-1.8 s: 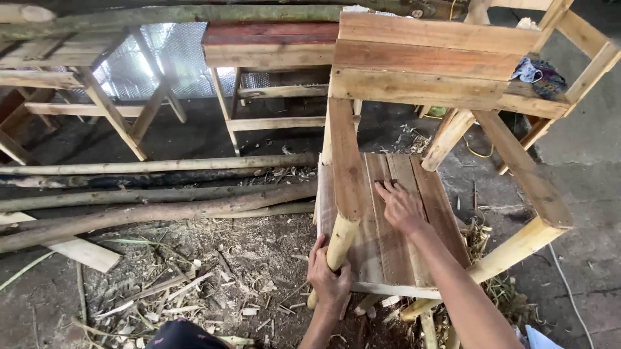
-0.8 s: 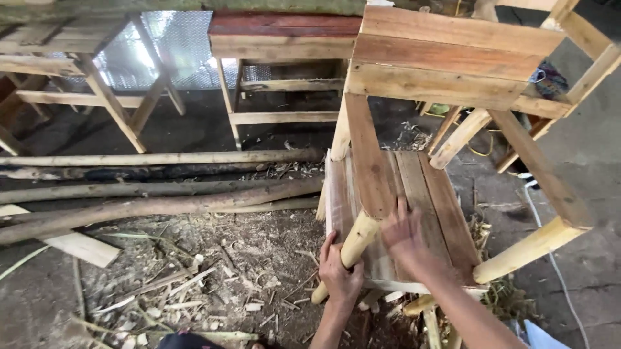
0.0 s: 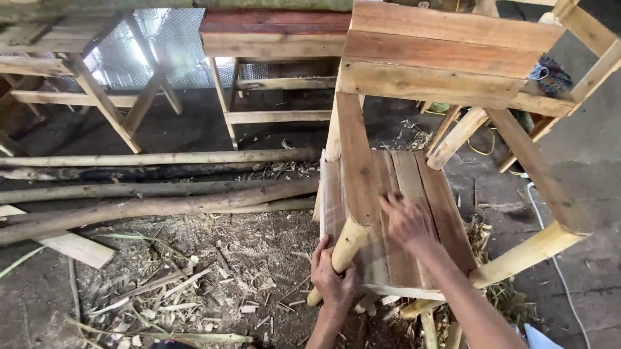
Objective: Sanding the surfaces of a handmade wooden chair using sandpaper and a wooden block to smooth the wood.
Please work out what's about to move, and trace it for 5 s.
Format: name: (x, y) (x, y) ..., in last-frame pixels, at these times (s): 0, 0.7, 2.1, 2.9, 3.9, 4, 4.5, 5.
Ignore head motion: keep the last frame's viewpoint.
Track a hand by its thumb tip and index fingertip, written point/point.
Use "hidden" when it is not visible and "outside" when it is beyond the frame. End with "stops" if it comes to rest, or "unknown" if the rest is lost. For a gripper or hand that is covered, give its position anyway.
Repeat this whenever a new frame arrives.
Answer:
dark red sandpaper piece: (396, 199) (401, 169) (396, 184) (391, 154) hidden hidden hidden (464, 238)
right hand: (395, 204)/(385, 202) (396, 186)/(388, 182) (394, 205)/(383, 194) (392, 172)/(378, 164) (387, 159)/(382, 147) (400, 152)/(390, 139) (459, 218)/(442, 190) (439, 242)/(428, 220)

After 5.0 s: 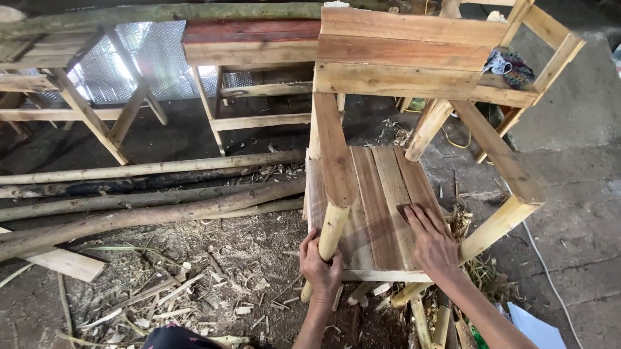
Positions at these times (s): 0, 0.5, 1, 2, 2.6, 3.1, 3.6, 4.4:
dark red sandpaper piece: (418, 214) (399, 205) (362, 227) stops
chisel with wooden handle: hidden hidden hidden (542, 326) (478, 280) (449, 281) (445, 262) (437, 229)
left hand: (336, 248)/(327, 239) (333, 246)/(326, 241) (335, 245)/(327, 239) (392, 265)/(393, 269) (392, 253)/(378, 243) (399, 278)/(407, 252) (388, 273)/(407, 254) (392, 272)/(406, 254)
right hand: (415, 230)/(404, 210) (390, 220)/(379, 200) (486, 291)/(494, 290) (557, 302)/(572, 303) (512, 316)/(526, 310) (456, 313)/(457, 280) (454, 276)/(442, 248) (448, 241)/(441, 242)

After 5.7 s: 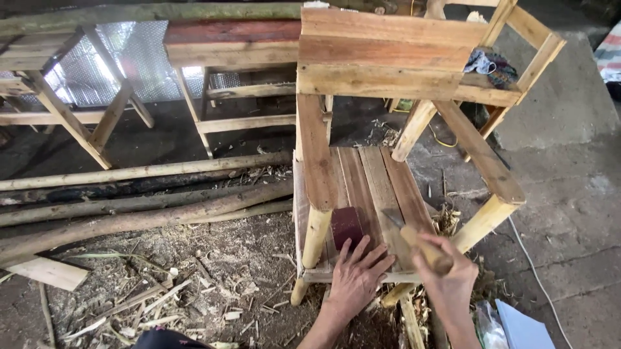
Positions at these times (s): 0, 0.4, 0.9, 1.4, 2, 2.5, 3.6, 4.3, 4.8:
chisel with wooden handle: (412, 238) (405, 226) (403, 248) (405, 248) (417, 249) (421, 248) (450, 262) stops
left hand: (386, 273)/(391, 258) (394, 279)/(392, 255) (382, 276)/(391, 259) (394, 285)/(389, 261) (384, 273)/(390, 258) (384, 274)/(391, 259) (389, 209)/(393, 202) (380, 193)/(385, 187) (388, 156)/(384, 160)
right hand: (414, 255)/(422, 236) (408, 244)/(416, 228) (406, 255)/(413, 248) (407, 255)/(415, 245) (418, 261)/(427, 249) (424, 254)/(430, 243) (456, 288)/(462, 267) (449, 288)/(456, 265) (448, 290)/(453, 267)

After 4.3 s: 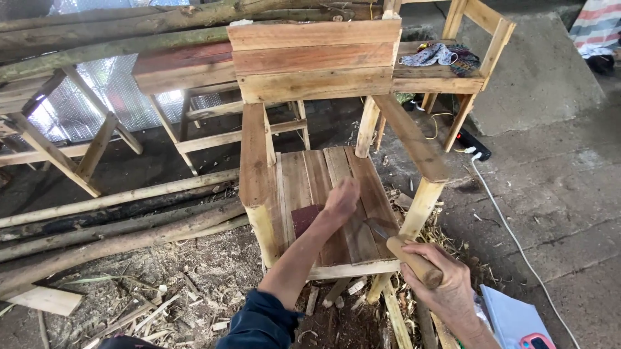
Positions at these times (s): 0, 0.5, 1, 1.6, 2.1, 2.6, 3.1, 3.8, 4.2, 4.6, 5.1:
chisel with wooden handle: (399, 247) (396, 250) (385, 240) (366, 217) (367, 222) (366, 224) (364, 227) (367, 226) (373, 201) (361, 147) (344, 136)
left hand: (351, 190)/(355, 184) (352, 154)/(348, 159) (344, 182)/(342, 184) (341, 182)/(342, 183) (345, 98)/(342, 84) (345, 193)/(343, 195) (340, 186)/(345, 185) (346, 131)/(347, 131) (334, 271)/(334, 259) (321, 263)/(316, 252) (317, 266)/(316, 248)
right hand: (403, 274)/(407, 251) (400, 275)/(402, 253) (383, 262)/(389, 241) (361, 235)/(366, 225) (363, 230)/(364, 220) (359, 236)/(364, 226) (355, 242)/(357, 231) (357, 229)/(359, 223) (353, 196)/(362, 188) (353, 144)/(355, 145) (340, 116)/(341, 122)

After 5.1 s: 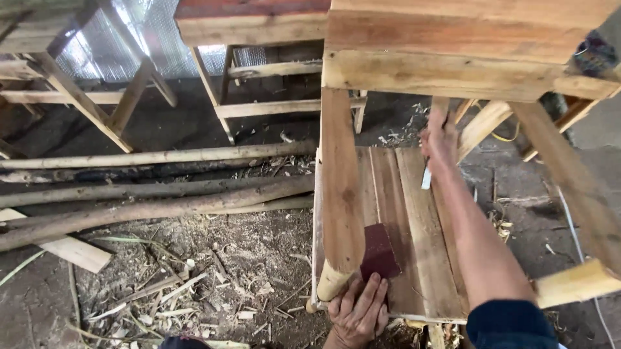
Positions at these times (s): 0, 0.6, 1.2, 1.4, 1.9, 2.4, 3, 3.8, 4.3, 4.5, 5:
chisel with wooden handle: (434, 139) (432, 145) (437, 149) (436, 149) (441, 146) (443, 151) (442, 158) (443, 160) (448, 173) (457, 159) (452, 162)
right hand: (436, 112)/(431, 117) (427, 134)/(429, 135) (434, 129)/(434, 135) (431, 134)/(434, 139) (435, 133)/(439, 139) (440, 137)/(446, 136) (437, 146)/(442, 137) (442, 149)/(458, 135) (441, 163)/(440, 167) (451, 148)/(450, 151) (447, 153)/(447, 153)

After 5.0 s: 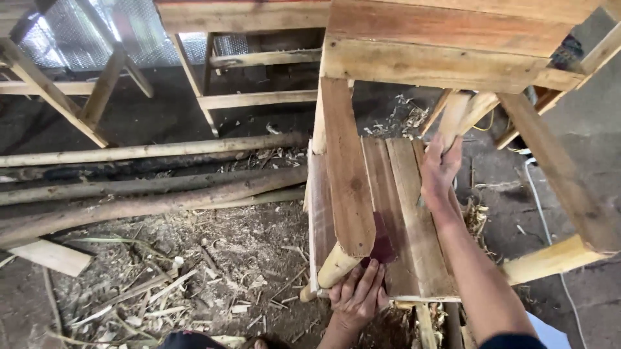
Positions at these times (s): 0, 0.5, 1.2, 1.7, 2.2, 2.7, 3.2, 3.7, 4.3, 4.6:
chisel with wooden handle: (441, 146) (435, 152) (414, 151) (435, 154) (447, 148) (447, 147) (443, 154) (435, 156) (435, 146) (441, 158)
right hand: (437, 137)/(437, 138) (428, 142)/(429, 145) (402, 145)/(403, 142) (427, 144)/(427, 142) (440, 139)/(440, 137) (443, 140)/(442, 140) (441, 145)/(438, 145) (422, 150)/(425, 143) (425, 146)/(426, 138) (435, 149)/(434, 147)

